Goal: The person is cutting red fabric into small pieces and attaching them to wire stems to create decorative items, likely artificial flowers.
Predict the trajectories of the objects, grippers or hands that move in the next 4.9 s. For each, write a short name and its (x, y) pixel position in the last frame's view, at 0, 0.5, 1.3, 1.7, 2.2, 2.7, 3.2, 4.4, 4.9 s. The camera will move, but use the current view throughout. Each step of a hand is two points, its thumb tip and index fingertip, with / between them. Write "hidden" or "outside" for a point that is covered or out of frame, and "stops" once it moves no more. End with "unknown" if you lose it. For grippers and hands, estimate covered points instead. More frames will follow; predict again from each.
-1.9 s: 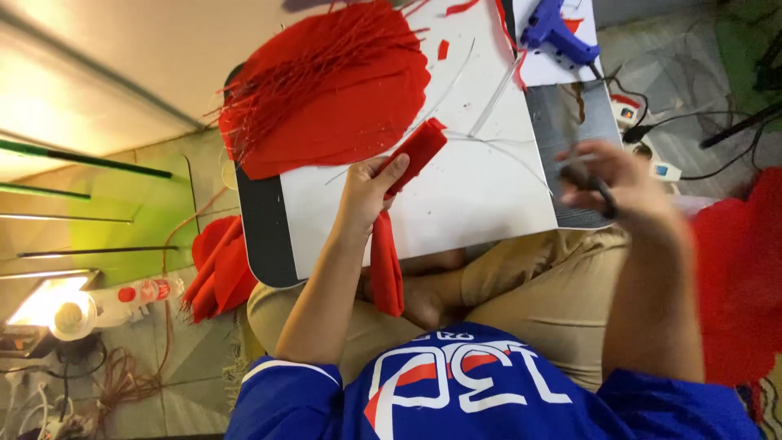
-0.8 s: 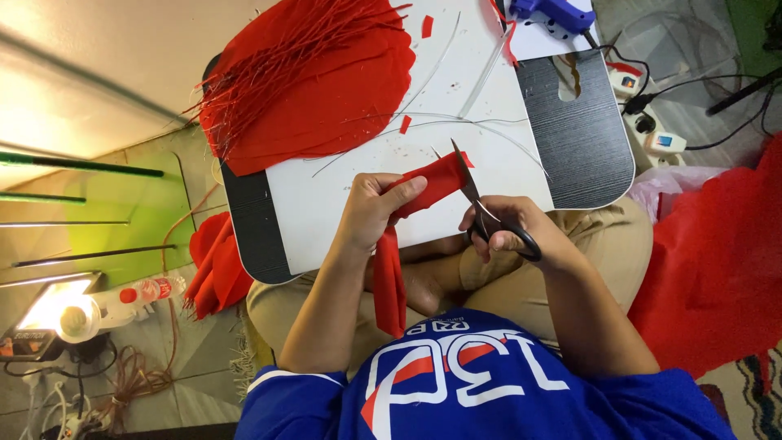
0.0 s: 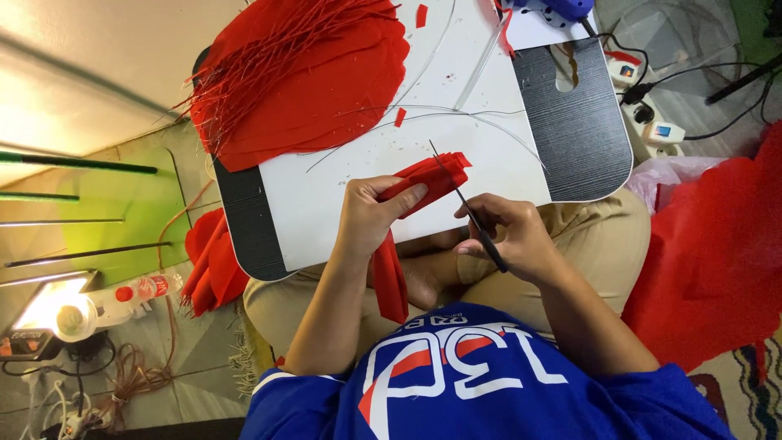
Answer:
folded red fabric strip: (387, 220) (400, 222) (394, 184) (362, 154) (352, 142) (344, 150) (340, 140) (321, 136) (324, 142)
black-handled scissors: (469, 210) (469, 213) (455, 155) (410, 113) (396, 86) (389, 94) (397, 75) outside outside
left hand: (423, 190)/(420, 186) (429, 180)/(431, 178) (425, 128)/(424, 125) (373, 84)/(373, 88) (360, 64)/(361, 67) (352, 72)/(359, 82) (336, 50)/(342, 70) (294, 48)/(309, 88) (295, 48)/(309, 88)
right hand: (454, 251)/(459, 220) (449, 251)/(455, 222) (437, 189)/(449, 171) (381, 141)/(404, 114) (375, 112)/(392, 101) (366, 119)/(385, 109) (379, 108)/(388, 96) outside outside

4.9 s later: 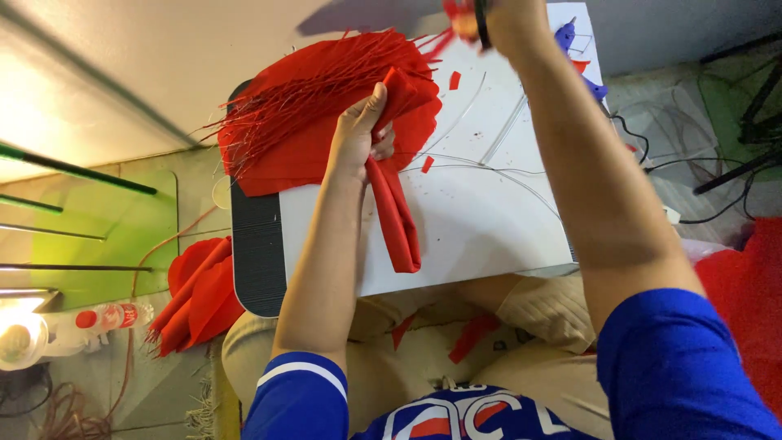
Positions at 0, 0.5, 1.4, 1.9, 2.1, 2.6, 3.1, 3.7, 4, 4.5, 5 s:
folded red fabric strip: (382, 171) (386, 167) (420, 188) (422, 193) (410, 175) (398, 171) (399, 165) (407, 173) stops
black-handled scissors: (481, 18) (521, 55) (507, 127) (528, 97) (499, 103) (470, 139) (465, 143) (467, 143) (461, 140) stops
small coiled red fabric piece: (463, 23) (508, 93) (514, 92) stops
left hand: (378, 83)/(378, 121) (398, 92)/(391, 122) (463, 138)/(465, 132) (468, 143)/(470, 135) (436, 118)/(442, 112) (404, 98)/(413, 102) (396, 91)/(407, 110) (432, 113)/(434, 109) (426, 105)/(431, 111) (424, 114)/(424, 110) (429, 114)/(427, 114)
right hand: (463, 28)/(475, 13) (496, 68)/(518, 54) (469, 141)/(501, 111) (480, 129)/(506, 98) (478, 145)/(475, 113) (460, 181)/(460, 152) (459, 187)/(455, 158) (456, 177)/(456, 154) (453, 175)/(456, 155) (443, 170)/(451, 160) (438, 181)/(451, 159)

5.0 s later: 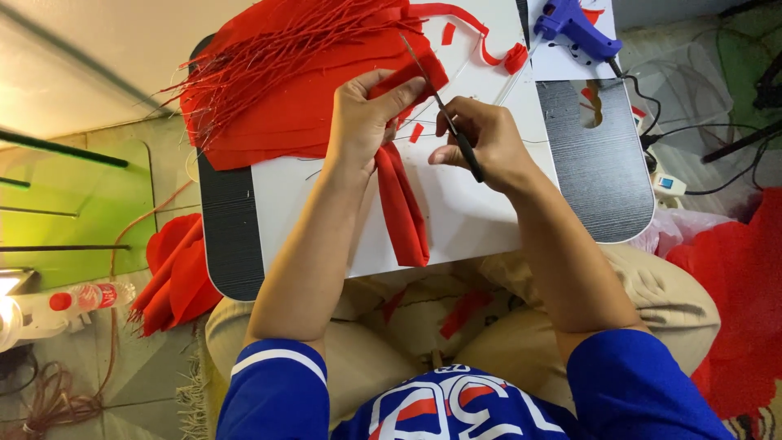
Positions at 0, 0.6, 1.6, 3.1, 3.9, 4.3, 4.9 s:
black-handled scissors: (447, 116) (444, 113) (448, 108) (444, 117) (440, 116) (441, 114) (465, 104)
left hand: (416, 86)/(414, 85) (418, 89)/(416, 92) (422, 98)/(423, 100) (413, 102)/(417, 85) (408, 96)/(414, 87) (418, 105)/(424, 97) (417, 98)/(420, 108)
right hand: (426, 164)/(442, 138) (418, 151)/(440, 137) (424, 143)/(442, 128) (423, 154)/(440, 134) (423, 149)/(442, 142) (418, 154)/(441, 138) (435, 130)/(455, 123)

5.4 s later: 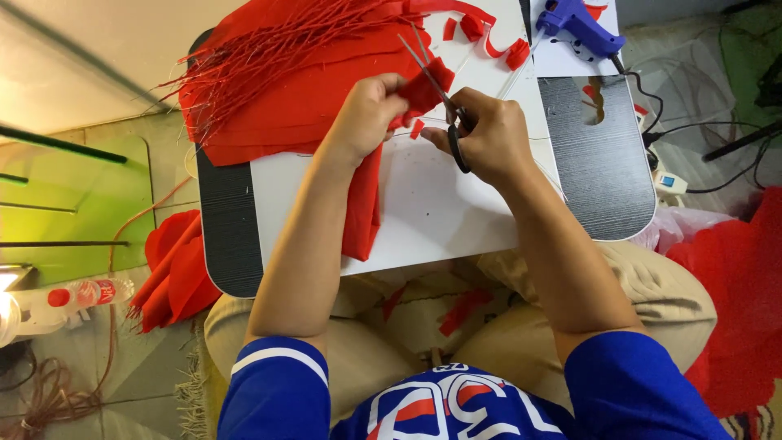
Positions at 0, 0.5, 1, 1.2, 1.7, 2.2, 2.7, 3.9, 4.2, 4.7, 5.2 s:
folded red fabric strip: (373, 154) (383, 157) (390, 153) (390, 154) (386, 151) (387, 149) (379, 147) stops
left hand: (403, 105)/(420, 96) (429, 96)/(431, 90) (430, 87)/(432, 91) (432, 94)/(433, 96) (423, 78)/(423, 84) (422, 91)/(424, 74) (417, 93)/(422, 77) (421, 98)/(423, 95) (422, 98)/(423, 98) stops

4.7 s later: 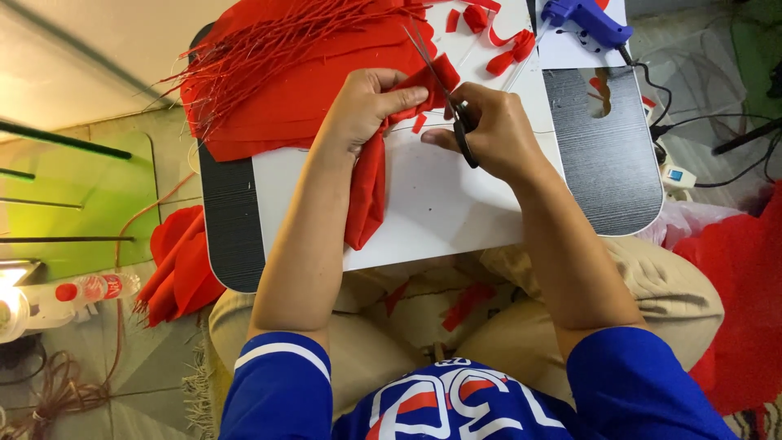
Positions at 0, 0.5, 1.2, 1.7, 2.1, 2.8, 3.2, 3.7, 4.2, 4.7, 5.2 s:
folded red fabric strip: (373, 144) (375, 147) (396, 154) (369, 142) (370, 143) (371, 142) (372, 146) (377, 151) (378, 153) (378, 152) (380, 160)
black-handled scissors: (452, 104) (454, 98) (503, 75) (454, 111) (452, 109) (450, 113) stops
left hand: (421, 96)/(421, 97) (425, 94)/(423, 97) (449, 114)/(450, 111) (417, 87)/(416, 92) (419, 89)/(418, 93) (418, 95)/(424, 94) (426, 104)/(429, 100) (432, 114)/(436, 110) (435, 112)/(436, 113) (434, 112)/(434, 113) (438, 121)/(441, 116)
right hand: (420, 142)/(447, 122) (432, 132)/(454, 127) (465, 107)/(485, 72) (437, 162)/(447, 127) (436, 152)/(451, 131) (427, 154)/(444, 130) (426, 157)/(445, 129) (426, 165)/(446, 127) (425, 161)/(447, 128) (440, 143)/(449, 125) (445, 150)/(452, 133)

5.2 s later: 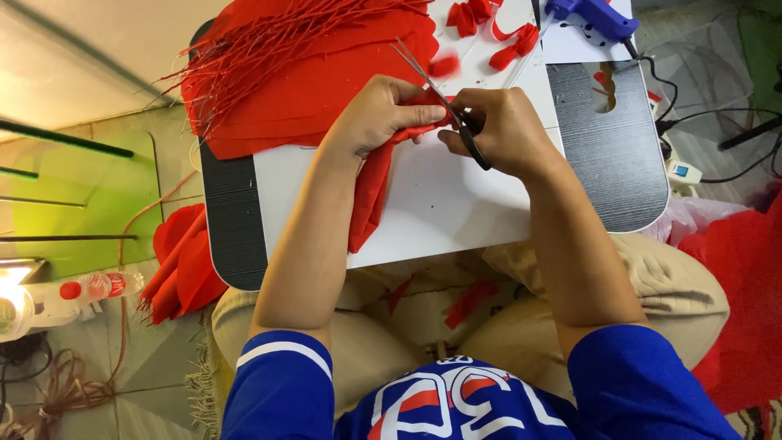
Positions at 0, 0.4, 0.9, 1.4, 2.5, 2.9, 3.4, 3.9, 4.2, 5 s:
folded red fabric strip: (380, 156) (389, 158) (406, 162) (373, 138) (369, 138) (370, 142) (374, 148) (374, 150) (375, 153) (379, 159)
black-handled scissors: (450, 111) (499, 67) (500, 69) (470, 110) (453, 113) stops
left hand: (439, 117)/(441, 112) (453, 121)/(443, 127) (455, 135)/(453, 140) (417, 85)/(419, 84) (416, 90)/(426, 86) (420, 94)/(427, 94) (429, 106)/(434, 107) (430, 112)/(433, 113) (432, 115)/(437, 114) (437, 118)/(438, 125)
right hand: (446, 146)/(453, 129) (456, 112)/(474, 76) (466, 108)/(483, 75) (455, 154)/(459, 121) (440, 153)/(454, 135) (433, 154)/(453, 135) (431, 161)/(452, 134) (427, 163)/(451, 136) (428, 164)/(448, 135) (444, 145)/(452, 129)

